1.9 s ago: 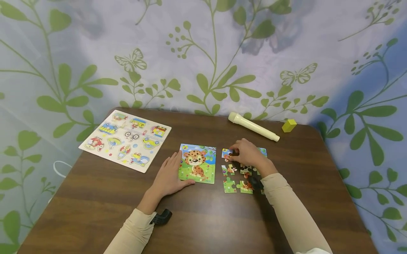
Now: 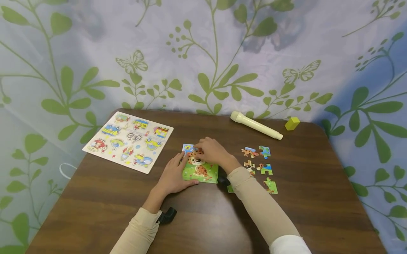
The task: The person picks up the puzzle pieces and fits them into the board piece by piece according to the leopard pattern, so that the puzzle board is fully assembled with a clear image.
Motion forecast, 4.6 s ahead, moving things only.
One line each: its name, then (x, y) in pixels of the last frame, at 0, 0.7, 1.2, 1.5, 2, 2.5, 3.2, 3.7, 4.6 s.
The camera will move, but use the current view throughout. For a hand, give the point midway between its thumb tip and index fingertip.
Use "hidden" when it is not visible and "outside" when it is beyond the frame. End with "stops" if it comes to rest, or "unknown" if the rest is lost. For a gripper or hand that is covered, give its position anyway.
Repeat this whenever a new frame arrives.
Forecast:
leopard forehead and sky puzzle piece: (251, 152) (250, 152) (250, 153) (231, 150) (199, 152) stops
blue corner puzzle piece with tree branch: (265, 151) (265, 151) (265, 151) (265, 151) (265, 151) (265, 151) (264, 151) (264, 151) (227, 150)
left hand: (195, 168) (195, 167) (196, 168) (196, 168) (197, 163) (201, 159) stops
right hand: (198, 153) (256, 155) (257, 157) (238, 154) (208, 154) (206, 155) (247, 144) (271, 152) (233, 153)

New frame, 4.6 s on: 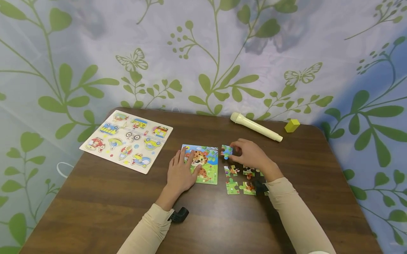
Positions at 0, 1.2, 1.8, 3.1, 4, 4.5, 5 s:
blue corner puzzle piece with tree branch: (227, 151) (211, 151) stops
leopard cheek and flowers puzzle piece: (231, 171) hidden hidden (228, 177) (226, 181) (201, 169) (187, 161)
left hand: (200, 159) (198, 159) (193, 158) (191, 159) (191, 159) (186, 153) (186, 154)
right hand: (233, 154) (210, 156) (213, 158) (236, 170) (233, 185) (210, 172) (193, 165)

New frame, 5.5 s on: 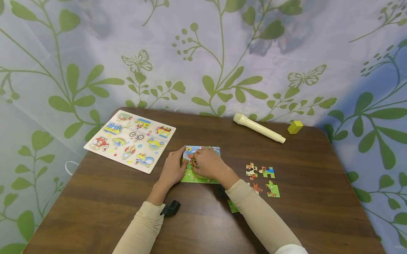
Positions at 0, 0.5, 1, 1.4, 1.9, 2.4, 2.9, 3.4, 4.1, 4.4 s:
left hand: (189, 154) (189, 154) (191, 155) (191, 161) stops
right hand: (195, 163) (195, 165) (196, 165) (196, 167) (196, 165) (199, 164) (258, 168) (258, 176) (257, 175) (254, 170)

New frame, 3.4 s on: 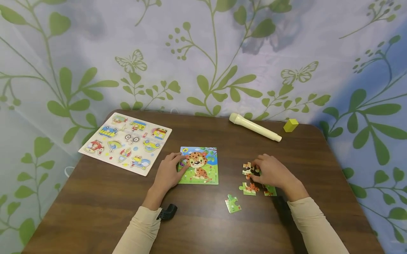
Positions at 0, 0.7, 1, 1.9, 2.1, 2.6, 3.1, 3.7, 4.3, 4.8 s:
leopard face puzzle piece: (248, 169) (247, 167) (247, 167) (242, 168) (242, 167) (242, 166) (201, 171) (198, 163) stops
right hand: (255, 174) (254, 173) (251, 169) (249, 171) (249, 172) (250, 171) (215, 167) (206, 166) (206, 166) (267, 167)

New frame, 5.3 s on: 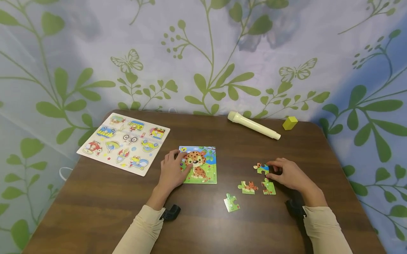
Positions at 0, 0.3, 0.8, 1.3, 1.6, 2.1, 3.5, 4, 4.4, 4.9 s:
blue and green edge puzzle piece: (263, 168) (264, 168) (229, 163) (210, 161) stops
green grass corner puzzle piece: (231, 203) (231, 203) (231, 203) (231, 203) (231, 203) (231, 203) (190, 172) (184, 174) (182, 177) (184, 181)
left hand: (193, 160) (193, 160) (193, 159) (203, 168) (203, 169) (204, 169) (182, 160) (184, 163) stops
right hand: (270, 173) (269, 172) (238, 167) (214, 165) (213, 167) (220, 170) (196, 178) (190, 175) (190, 177) (230, 183)

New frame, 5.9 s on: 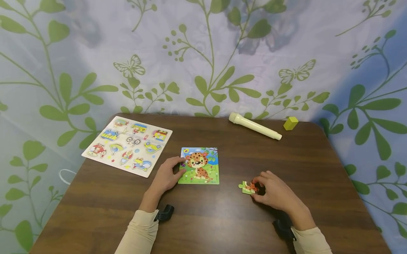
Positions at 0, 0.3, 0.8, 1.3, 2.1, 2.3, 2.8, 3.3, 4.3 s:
leopard paws and grass puzzle piece: (249, 188) (232, 182) (200, 175) stops
green corner puzzle piece with leopard tail: (269, 186) (269, 186) (269, 186) (269, 186) (269, 186) (269, 187) (264, 184) (227, 178) (212, 176)
left hand: (188, 166) (189, 165) (193, 166) (193, 166) (195, 166) (194, 166) (194, 166) (194, 166) (201, 166)
right hand: (255, 191) (239, 186) (208, 178) (205, 177) (253, 183) (271, 187) (269, 189) (234, 182) (213, 177)

